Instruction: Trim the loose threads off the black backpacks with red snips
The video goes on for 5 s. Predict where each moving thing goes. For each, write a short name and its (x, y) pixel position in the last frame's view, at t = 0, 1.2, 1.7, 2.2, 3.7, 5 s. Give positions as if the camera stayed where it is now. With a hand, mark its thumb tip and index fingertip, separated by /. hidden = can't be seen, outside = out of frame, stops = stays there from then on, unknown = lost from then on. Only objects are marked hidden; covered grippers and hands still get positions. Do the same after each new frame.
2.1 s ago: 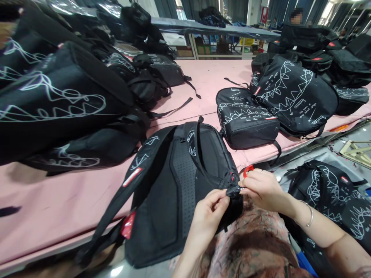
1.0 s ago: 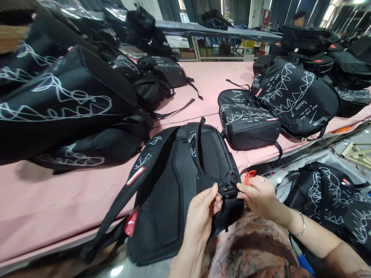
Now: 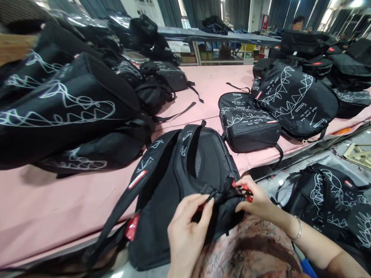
black backpack with white print: (183, 189) (173, 198) (166, 207) (155, 220) (167, 200) (173, 195)
red thread snips: (243, 190) hidden hidden hidden (223, 198) (220, 195)
left hand: (214, 203)/(212, 199) (194, 219)/(202, 209) unknown

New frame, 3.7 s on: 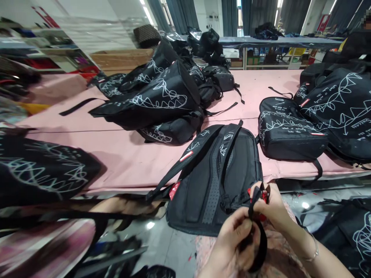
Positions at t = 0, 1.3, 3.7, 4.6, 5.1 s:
black backpack with white print: (214, 179) (219, 177) (185, 129) (197, 119) (196, 105)
red thread snips: (258, 195) (255, 191) (252, 161) (255, 176) (261, 169)
left hand: (249, 223)/(253, 218) (237, 211)/(236, 204) (180, 170)/(165, 162) (227, 135)/(228, 141) (228, 129)/(229, 135)
right hand: (250, 200)/(251, 195) (257, 198)/(251, 198) (248, 173)/(245, 152) (256, 167)/(253, 170) (259, 141)/(246, 158)

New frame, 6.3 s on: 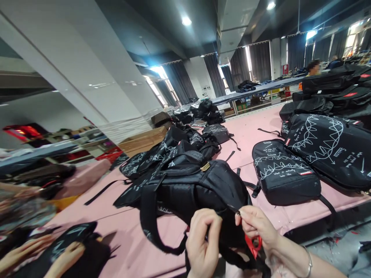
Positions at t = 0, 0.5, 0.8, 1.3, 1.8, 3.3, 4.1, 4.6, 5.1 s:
black backpack with white print: (200, 201) (207, 206) (206, 204) (204, 210) (206, 208) (219, 197) (227, 191) (214, 191) (202, 192)
red thread snips: (249, 236) (245, 200) (240, 189) (222, 183) (233, 168) (229, 179) (248, 166) (242, 187) (235, 214)
left hand: (214, 222)/(219, 228) (212, 176)/(216, 171) (206, 166)/(205, 170) (198, 171)/(199, 175) (206, 186)/(203, 180) (200, 176)/(202, 183) (207, 187)/(205, 170) unknown
right hand: (241, 211)/(238, 224) (237, 190)/(235, 189) (230, 190)/(233, 186) (212, 186)/(214, 183) (217, 162)/(227, 167) (222, 181)/(223, 178) (242, 160)/(240, 162) unknown

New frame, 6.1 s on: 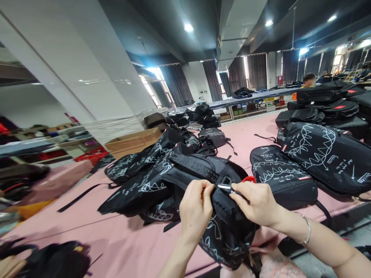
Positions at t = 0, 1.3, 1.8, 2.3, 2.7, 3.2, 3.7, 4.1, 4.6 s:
black backpack with white print: (214, 205) (218, 203) (224, 209) (227, 224) (227, 227) (235, 214) (232, 235) (234, 241) (234, 243)
red thread snips: (239, 185) (269, 206) (268, 213) (273, 227) (278, 241) (262, 212) (234, 243) (235, 231) (235, 202)
right hand: (233, 197)/(231, 192) (265, 202)/(265, 205) (265, 203)/(264, 204) unknown

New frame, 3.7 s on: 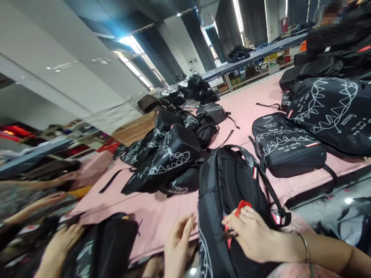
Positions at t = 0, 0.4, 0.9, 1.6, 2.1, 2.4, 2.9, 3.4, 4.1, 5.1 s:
black backpack with white print: (235, 208) (237, 214) (238, 214) (240, 215) (240, 215) (241, 216) (241, 216) (242, 218) stops
red thread snips: (238, 215) (237, 206) (236, 178) (234, 179) (232, 174) (237, 171) (242, 179) (236, 181) (237, 181) (236, 185)
left hand: (193, 221)/(193, 218) (212, 193)/(213, 194) (206, 192)/(206, 183) (207, 185)/(207, 190) (197, 187)/(205, 198) (226, 183)/(222, 179) (217, 182)/(218, 186) (215, 179)/(214, 182) (209, 178)/(215, 192) (219, 185)/(220, 190)
right hand: (236, 237)/(224, 228) (232, 219)/(227, 221) (231, 184)/(228, 185) (225, 189)/(226, 187) (232, 174)/(233, 181) (237, 171)/(236, 176) (237, 182)/(238, 180) (231, 189)/(230, 187) (234, 183)/(234, 182) (232, 192)/(233, 189)

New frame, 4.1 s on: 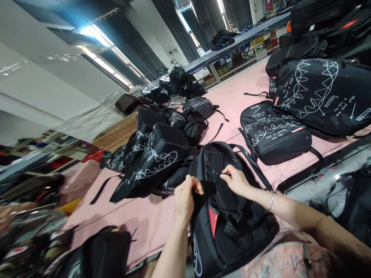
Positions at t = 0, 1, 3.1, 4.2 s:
black backpack with white print: (231, 208) (230, 210) (223, 198) (220, 197)
red thread snips: (225, 175) (225, 178) (224, 213) (220, 199)
left hand: (192, 176)/(201, 188) (207, 181)/(209, 185) (175, 217)/(182, 213) (185, 169)/(188, 170)
right hand: (222, 176)/(222, 176) (221, 185)/(221, 182) (227, 226)/(224, 219) (216, 205)/(216, 203)

